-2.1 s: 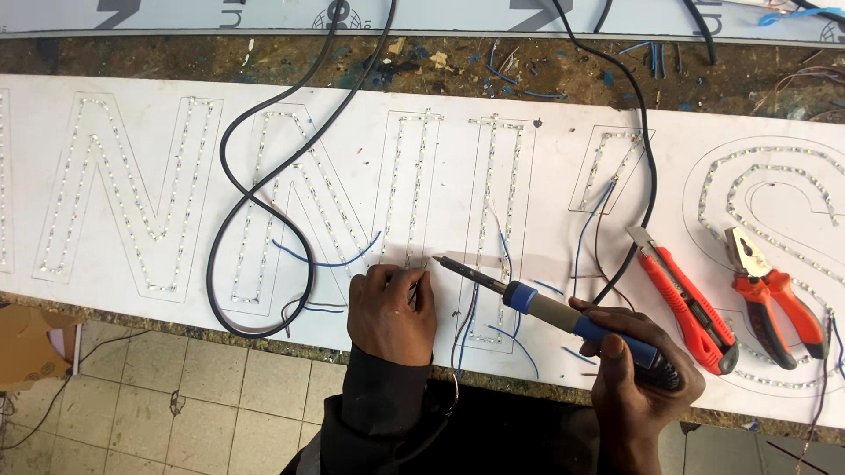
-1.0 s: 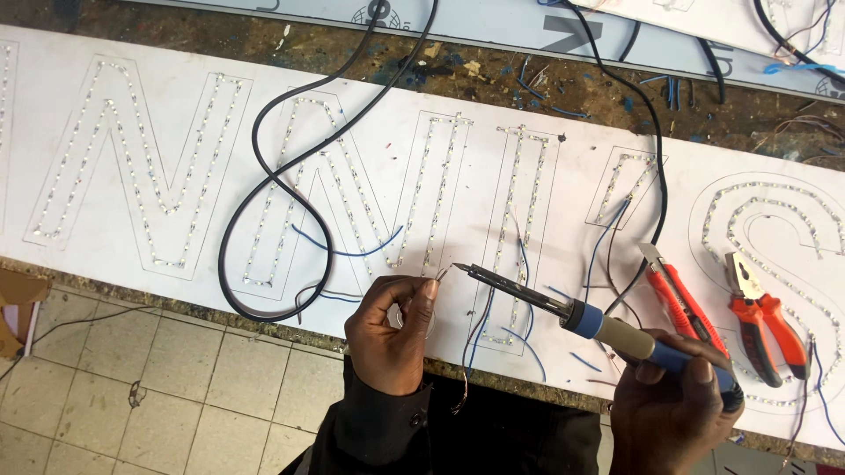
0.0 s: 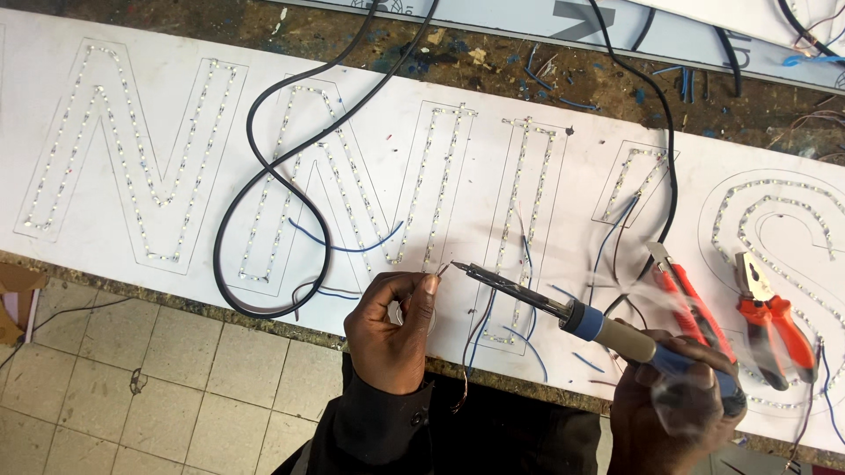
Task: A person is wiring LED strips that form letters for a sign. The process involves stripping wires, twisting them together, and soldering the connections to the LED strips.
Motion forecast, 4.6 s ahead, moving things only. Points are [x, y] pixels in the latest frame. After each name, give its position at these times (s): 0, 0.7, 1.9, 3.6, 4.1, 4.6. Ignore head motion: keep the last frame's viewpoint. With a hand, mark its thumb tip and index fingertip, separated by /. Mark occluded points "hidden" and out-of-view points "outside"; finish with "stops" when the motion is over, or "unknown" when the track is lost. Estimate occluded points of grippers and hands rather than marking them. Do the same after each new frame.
blue and grey soldering iron: [602, 329] [598, 329] [617, 325] [672, 299] [733, 258] [754, 292]
short brown wire: [438, 273] [436, 273] [438, 269] hidden [413, 276] [413, 276]
left hand: [430, 282]/[434, 289] [427, 281]/[434, 285] [427, 279]/[435, 282] [458, 286]/[453, 280] unknown
right hand: [683, 369]/[675, 352] [693, 371]/[670, 354] [713, 368]/[686, 352] [744, 366]/[720, 332] [701, 342]/[693, 327] [696, 363]/[701, 313]

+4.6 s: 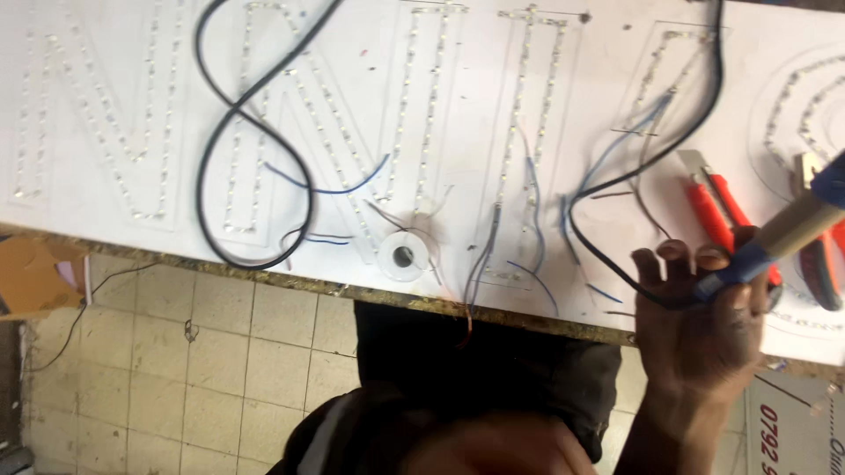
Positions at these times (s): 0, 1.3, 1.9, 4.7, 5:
blue and grey soldering iron: [821, 205] [766, 198] [755, 192] [659, 229] [701, 195]
short blue wire: [535, 198] [565, 281] [365, 290] hidden [470, 322]
left hand: outside [529, 283]/[541, 277] [376, 317]/[396, 289] [480, 402]/[476, 369] [460, 336]/[500, 345]
right hand: [736, 294]/[746, 235] [693, 286]/[693, 259] [688, 285]/[699, 248] [649, 296]/[632, 277] [669, 275]/[678, 235]

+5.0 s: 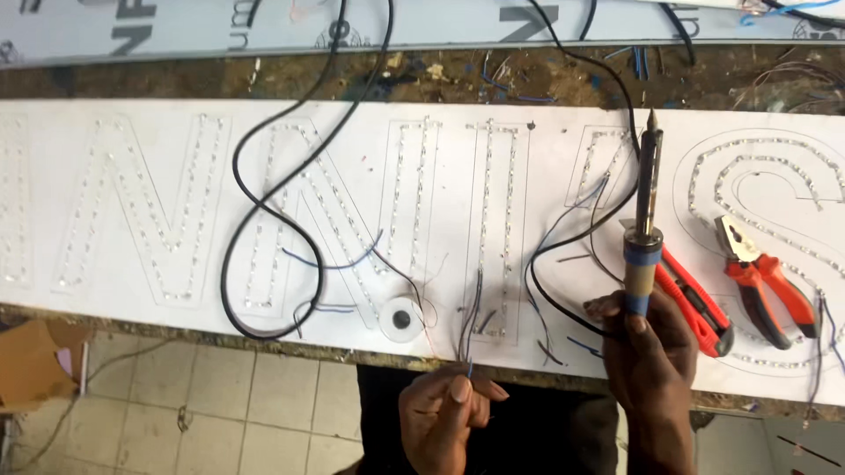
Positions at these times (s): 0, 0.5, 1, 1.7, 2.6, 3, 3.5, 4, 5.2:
blue and grey soldering iron: [642, 255] [595, 249] [621, 244] [725, 272] [689, 282] stops
orange-handled pliers: [753, 270] [753, 270] [753, 270] [753, 270] [753, 270] [763, 271] [812, 332] [521, 393] [492, 429]
short blue wire: [469, 373] [480, 360] [479, 350] [482, 338] [491, 345] [494, 349] [504, 362] [471, 410] [436, 440]
left hand: [460, 384]/[496, 393] [474, 365]/[506, 380] [473, 356]/[503, 371] [481, 345]/[505, 357] [491, 352]/[514, 365] [495, 357]/[517, 368] [502, 372]/[525, 367] [463, 406]/[468, 407] [464, 428]/[462, 448]
right hand: [632, 322]/[632, 288] [618, 315]/[608, 283] [650, 310]/[631, 300] [725, 357]/[724, 328] [638, 347]/[705, 335] [737, 308]/[775, 295] outside/[785, 356] [557, 434]/[537, 432] [516, 451]/[481, 417]

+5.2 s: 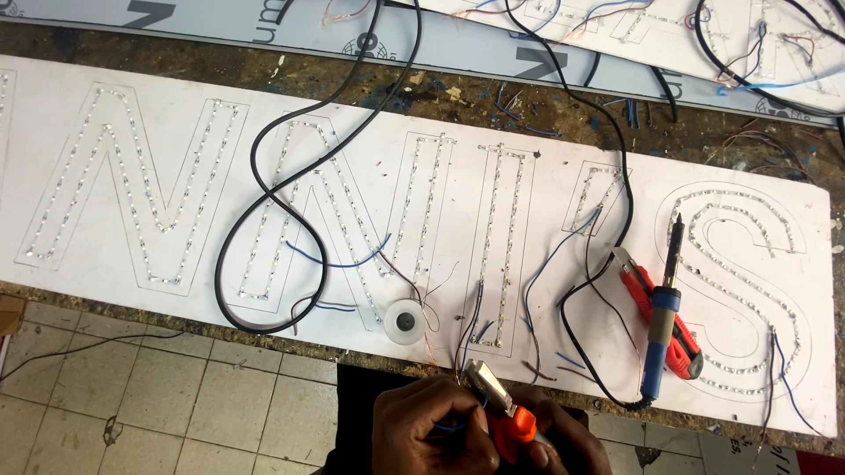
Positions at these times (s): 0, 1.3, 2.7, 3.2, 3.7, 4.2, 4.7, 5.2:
orange-handled pliers: [510, 417] [518, 402] [512, 407] [511, 399] [503, 419] [511, 435] [618, 422] [741, 356]
short blue wire: [452, 426] hidden hidden hidden hidden hidden hidden [480, 406]
left hand: [479, 416]/[478, 435] [491, 385]/[477, 406] [482, 385]/[458, 425] [476, 383]/[482, 391] [472, 406]/[481, 410] [482, 430]/[495, 424] [501, 431]/[494, 453] [479, 392]/[499, 406]
right hand: [528, 440]/[487, 412] [534, 421]/[512, 433] [529, 432]/[508, 443] [517, 422]/[503, 407] [527, 425]/[531, 399] [518, 435]/[523, 414] [586, 364]/[590, 348] [737, 358]/[725, 352]

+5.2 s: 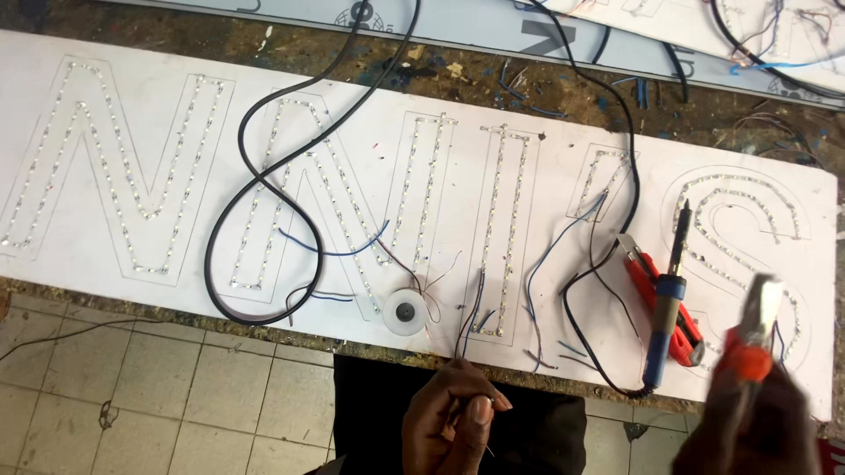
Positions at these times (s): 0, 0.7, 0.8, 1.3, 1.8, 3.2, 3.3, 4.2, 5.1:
blue and grey soldering iron: [668, 294] [668, 294] [668, 294] [668, 294] [668, 294] [668, 294] [668, 294] [656, 343] [788, 384]
orange-handled pliers: [750, 350] [785, 310] stops
short blue wire: [486, 406] [546, 405] [561, 416] [550, 440] [528, 429] [426, 253] [437, 250] [443, 258] [442, 256]
left hand: [485, 393]/[505, 405] [545, 393]/[551, 421] [558, 407]/[561, 428] [549, 440]/[546, 436] [536, 404]/[507, 434] [419, 263]/[419, 255] [427, 258]/[430, 254] [434, 263]/[436, 261] [432, 263]/[435, 260]
right hand: [748, 353]/[732, 345] [670, 365]/[698, 347] [592, 441]/[599, 401] [553, 441]/[558, 434] [537, 428]/[541, 432] [723, 338]/[728, 313] [712, 348]/[699, 305] [650, 357]/[670, 345] [844, 350]/[795, 355]

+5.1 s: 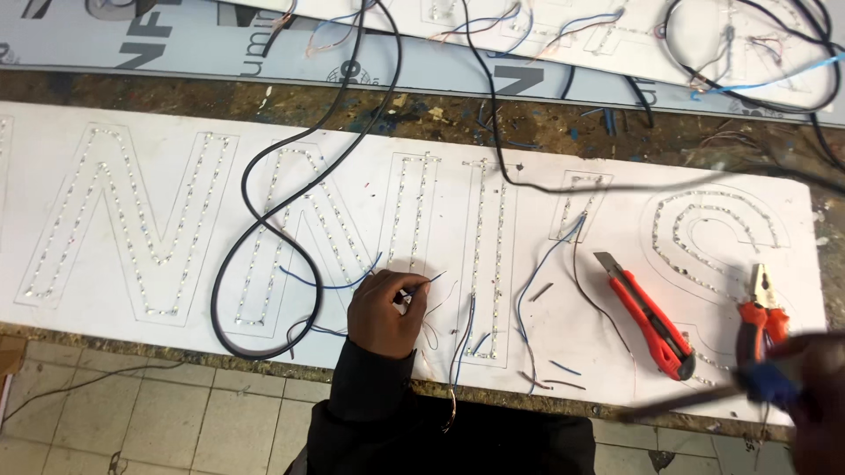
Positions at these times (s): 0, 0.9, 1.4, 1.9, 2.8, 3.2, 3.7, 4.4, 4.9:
blue and grey soldering iron: [772, 385] [569, 349] [562, 349] [559, 350] stops
right hand: [822, 347]/[780, 356] [588, 357]/[576, 345] [579, 359]/[572, 342] [577, 361]/[572, 342] [568, 362]/[565, 342] stops

